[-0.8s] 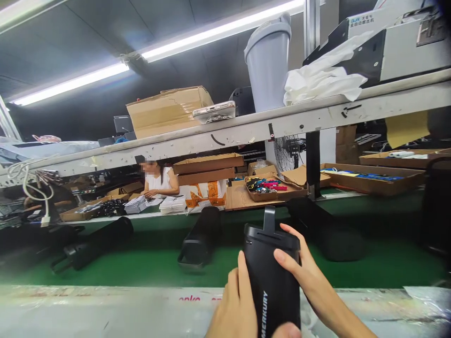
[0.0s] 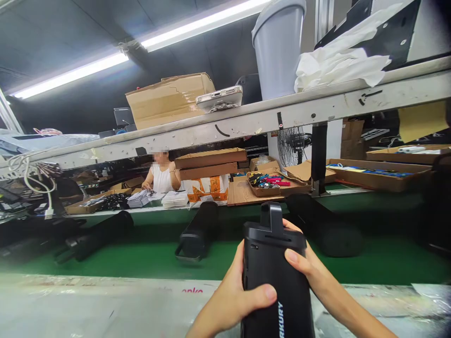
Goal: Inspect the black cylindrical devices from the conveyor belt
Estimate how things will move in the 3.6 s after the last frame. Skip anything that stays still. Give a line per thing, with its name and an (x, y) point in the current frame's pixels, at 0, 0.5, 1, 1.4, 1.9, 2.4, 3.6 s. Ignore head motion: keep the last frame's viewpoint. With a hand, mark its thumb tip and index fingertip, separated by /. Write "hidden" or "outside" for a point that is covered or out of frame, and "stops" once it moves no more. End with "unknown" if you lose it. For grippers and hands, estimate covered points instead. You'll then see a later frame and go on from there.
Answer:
black cylindrical speaker with handle: (276, 286) (276, 285) (283, 290) (289, 293) (285, 286) (292, 291) (305, 293)
left hand: (279, 291)/(267, 242) (281, 309)/(268, 242) (296, 326)/(274, 244) outside/(284, 242) (296, 333)/(275, 239) outside/(276, 247) (317, 330)/(267, 245)
right hand: (283, 242)/(278, 222) (278, 293)/(280, 221) (282, 262)/(281, 232) (288, 254)/(288, 240) (278, 252)/(284, 235) (285, 265)/(293, 247) (316, 224)/(295, 235)

